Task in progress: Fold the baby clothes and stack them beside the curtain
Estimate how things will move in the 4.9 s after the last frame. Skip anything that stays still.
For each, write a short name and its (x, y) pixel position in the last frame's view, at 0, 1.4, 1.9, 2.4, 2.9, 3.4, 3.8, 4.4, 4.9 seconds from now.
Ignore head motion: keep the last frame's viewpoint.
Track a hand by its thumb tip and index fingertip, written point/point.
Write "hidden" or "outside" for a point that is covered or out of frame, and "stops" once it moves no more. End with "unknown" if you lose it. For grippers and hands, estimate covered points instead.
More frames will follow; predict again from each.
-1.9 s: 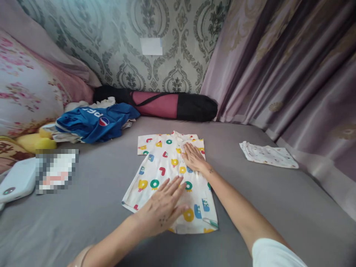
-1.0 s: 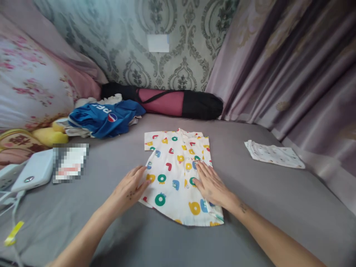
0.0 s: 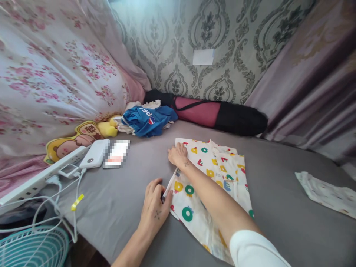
white baby shirt with colorful letters: (209, 191) (226, 201) (224, 202) (226, 203) (223, 200) (223, 200) (223, 200) (223, 200) (228, 202)
left hand: (169, 191)/(166, 195) (200, 213)/(206, 214) (195, 215)/(205, 215) (197, 216)/(206, 204) (188, 214)/(193, 202) (176, 188)/(183, 181) (188, 182)/(194, 178) (204, 222)/(205, 200) (183, 226)/(191, 223)
right hand: (169, 149)/(173, 148) (223, 150)/(225, 150) (228, 155)/(233, 152) (209, 148)/(209, 139) (199, 154)/(202, 145) (186, 185)/(190, 170) (177, 218)/(182, 194) (230, 226)/(231, 204) outside/(254, 260)

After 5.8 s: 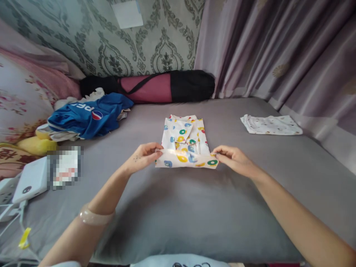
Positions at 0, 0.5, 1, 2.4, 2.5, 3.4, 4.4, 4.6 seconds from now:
left hand: (164, 153)/(164, 154) (165, 143)/(162, 142) (160, 154)/(162, 143) (164, 152)/(162, 143) (161, 150)/(158, 141) (166, 154)/(164, 143) (163, 157)/(165, 156) (168, 158)/(168, 153)
right hand: (215, 156)/(212, 157) (208, 149)/(207, 142) (209, 151)/(207, 141) (175, 153)/(172, 141) (166, 155)/(163, 143) (177, 133)/(179, 125) (208, 163)/(201, 160) (208, 162)/(201, 156)

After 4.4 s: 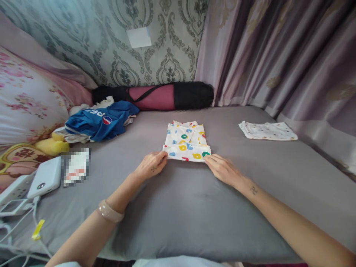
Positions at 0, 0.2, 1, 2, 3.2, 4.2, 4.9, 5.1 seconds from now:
white baby shirt with colorful letters: (186, 142) (187, 143) (187, 158) (187, 154) (186, 151) stops
left hand: (166, 158)/(168, 158) (171, 159)/(170, 155) (161, 175)/(171, 171) (162, 148)/(163, 152) (166, 143)/(164, 143) (179, 149)/(173, 141) (176, 151)/(169, 142) (170, 153)/(165, 144)
right hand: (208, 165)/(202, 162) (208, 163)/(201, 158) (222, 175)/(207, 170) (212, 151)/(211, 154) (204, 142)/(206, 144) (183, 149)/(185, 140) (199, 148)/(199, 140) (205, 150)/(205, 142)

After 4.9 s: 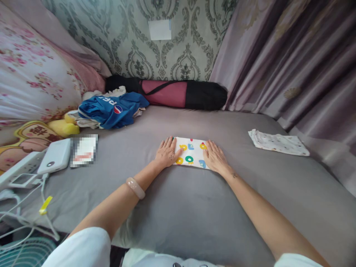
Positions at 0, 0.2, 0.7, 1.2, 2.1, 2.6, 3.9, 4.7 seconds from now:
white baby shirt with colorful letters: (191, 154) (191, 154) (191, 154) (191, 154) (191, 154) (191, 154) (199, 157) (272, 164)
right hand: (205, 150)/(206, 142) (211, 152)/(212, 144) (200, 148)/(203, 139) (182, 147)/(184, 136) (171, 145)/(172, 136) (218, 153)/(216, 155) unknown

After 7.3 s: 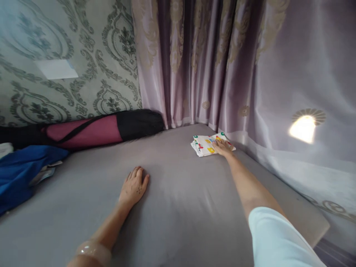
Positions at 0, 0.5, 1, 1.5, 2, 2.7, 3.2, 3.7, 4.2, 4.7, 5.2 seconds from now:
blue Pepsi T-shirt: (23, 172) (23, 172) (23, 172) (23, 172) hidden hidden outside outside outside (20, 223) (62, 204)
left hand: (147, 176)/(144, 170) (147, 175)/(144, 169) (140, 172)/(138, 171) (75, 181)/(82, 177) outside outside (114, 213)/(117, 210) (116, 212)/(123, 197) (111, 210)/(117, 204) (111, 208)/(116, 207) (107, 214)/(111, 210)
right hand: (214, 141)/(216, 140) (198, 148)/(196, 143) (165, 154)/(164, 151) (128, 180)/(129, 172) (128, 181)/(130, 172) (128, 181)/(129, 172) (127, 182)/(127, 174) (69, 208)/(75, 205) (73, 179)/(76, 185) (166, 157)/(166, 157) (160, 166)/(151, 165)

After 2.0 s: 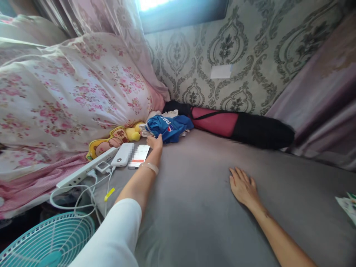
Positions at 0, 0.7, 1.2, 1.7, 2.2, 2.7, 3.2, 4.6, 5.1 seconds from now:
blue Pepsi T-shirt: (168, 127) (187, 126) (216, 167) (207, 164) (210, 168) (240, 171) (244, 173) (334, 221) (327, 188)
left hand: (159, 135)/(154, 136) (186, 126)/(180, 129) (222, 194)/(223, 194) (220, 193)/(227, 187) (220, 190)/(222, 189) (224, 190)/(222, 191) (218, 191)/(220, 189) (271, 78)/(252, 75) (265, 62)/(254, 63)
right hand: (232, 177)/(231, 170) (232, 177)/(231, 170) (232, 178)/(230, 170) (202, 167)/(201, 166) (208, 151)/(206, 155) (286, 188)/(287, 189) (277, 192)/(263, 182) unknown

